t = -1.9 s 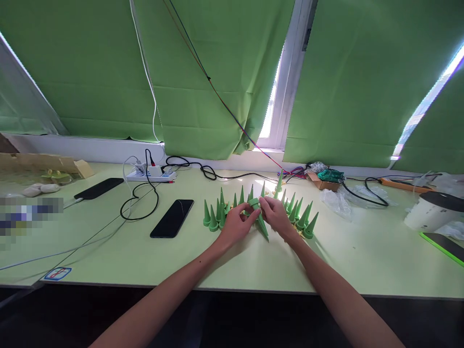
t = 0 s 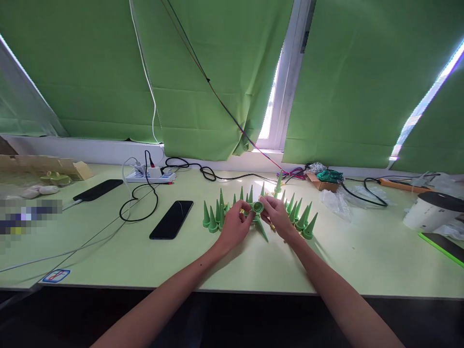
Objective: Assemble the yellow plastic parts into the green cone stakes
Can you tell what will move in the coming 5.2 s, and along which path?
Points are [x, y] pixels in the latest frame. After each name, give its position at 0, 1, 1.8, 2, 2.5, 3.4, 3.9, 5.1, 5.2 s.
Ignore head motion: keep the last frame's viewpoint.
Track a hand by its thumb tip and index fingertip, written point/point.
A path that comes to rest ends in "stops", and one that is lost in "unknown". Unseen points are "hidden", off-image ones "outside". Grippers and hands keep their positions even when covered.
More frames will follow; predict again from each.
left hand: [256, 211]/[252, 214] [251, 201]/[252, 216] [256, 206]/[252, 217] [257, 208]/[255, 215] [260, 212]/[256, 214] [260, 215]/[253, 217] [259, 214]/[255, 214] [253, 203]/[255, 219] [253, 203]/[256, 218]

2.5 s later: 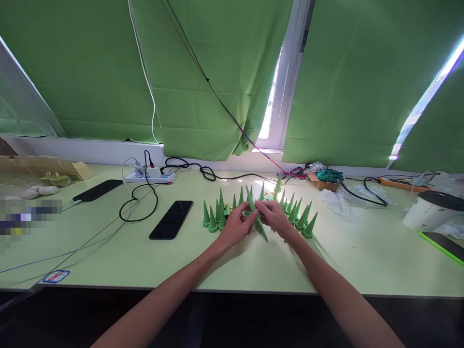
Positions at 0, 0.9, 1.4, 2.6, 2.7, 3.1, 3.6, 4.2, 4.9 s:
green cone stake: [251, 203] [252, 206] [252, 208] [255, 209] [255, 209] [257, 213] [257, 211] stops
left hand: [260, 211]/[256, 214] [260, 214]/[253, 217] [259, 214]/[254, 214] [253, 203]/[255, 219] [253, 203]/[256, 218] [255, 206]/[255, 216] [258, 208]/[257, 214] [261, 211]/[254, 216] [261, 216]/[256, 215]

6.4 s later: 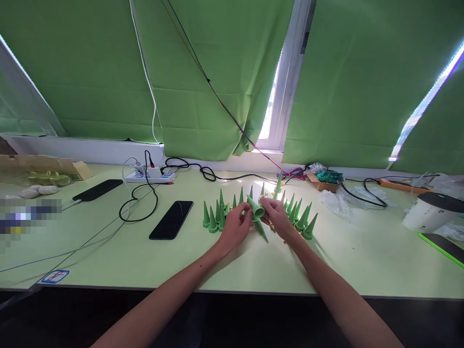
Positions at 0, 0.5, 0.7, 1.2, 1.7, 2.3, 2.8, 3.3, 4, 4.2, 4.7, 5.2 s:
left hand: [254, 210]/[254, 216] [252, 205]/[250, 217] [253, 206]/[251, 217] [256, 208]/[251, 217] [259, 213]/[254, 216] [259, 216]/[256, 214] [258, 218]/[256, 218] [255, 217]/[259, 215] [251, 207]/[248, 208] [252, 203]/[251, 214] [254, 205]/[251, 218] [258, 210]/[253, 214]

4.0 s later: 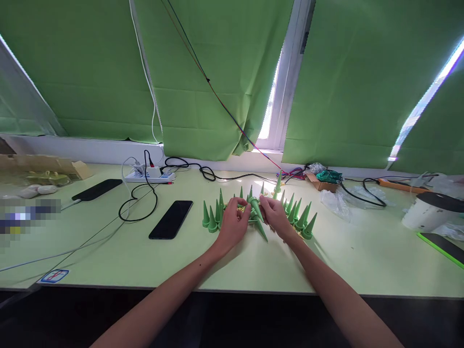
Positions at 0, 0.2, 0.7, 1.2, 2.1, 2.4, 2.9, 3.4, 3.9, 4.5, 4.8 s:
left hand: [251, 206]/[248, 208] [252, 203]/[251, 214] [254, 205]/[251, 217] [258, 209]/[253, 214] [257, 214]/[252, 210] [252, 203]/[254, 219] [256, 205]/[257, 220] [255, 206]/[256, 219] [257, 209]/[251, 218] [260, 213]/[252, 218] [259, 213]/[251, 219]

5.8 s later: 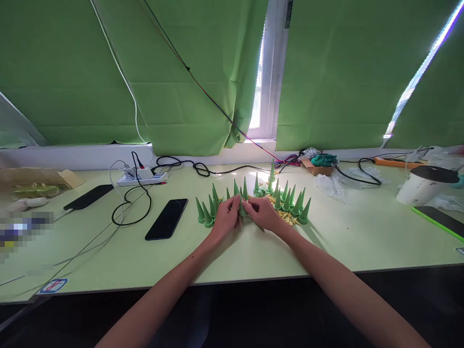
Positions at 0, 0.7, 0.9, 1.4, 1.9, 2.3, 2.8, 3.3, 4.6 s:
left hand: [240, 196]/[243, 210] [243, 198]/[241, 214] [244, 197]/[241, 214] [245, 199]/[240, 215] [243, 197]/[236, 213] [243, 197]/[238, 214] [243, 198]/[237, 214] [243, 199]/[236, 214] [237, 194]/[237, 198]
right hand: [244, 203]/[257, 212] [242, 214]/[249, 218] [243, 214]/[251, 218] [243, 215]/[252, 218] [243, 214]/[253, 216] [243, 214]/[253, 216] [243, 215]/[254, 217] [243, 215]/[253, 217] [246, 202]/[251, 207]

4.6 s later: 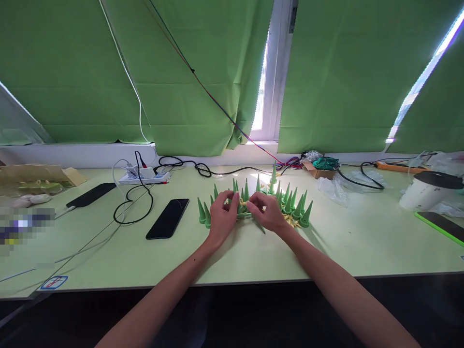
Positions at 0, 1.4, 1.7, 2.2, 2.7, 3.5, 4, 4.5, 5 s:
small yellow plastic part: hidden [257, 204] [257, 205] [257, 206] hidden hidden hidden [249, 201] [246, 199]
left hand: [239, 195]/[238, 199] [247, 204]/[243, 209] [258, 217]/[250, 227] [259, 219]/[248, 229] [259, 220]/[250, 230] [258, 218]/[252, 228] [253, 209]/[252, 210] [250, 205]/[251, 209] [244, 202]/[245, 208]
right hand: [248, 203]/[253, 208] [262, 206]/[257, 202] [261, 206]/[257, 205] [261, 206]/[258, 207] [262, 207]/[257, 206] [256, 200]/[255, 203] [253, 194]/[254, 199] [251, 196]/[254, 204] [250, 198]/[248, 202]

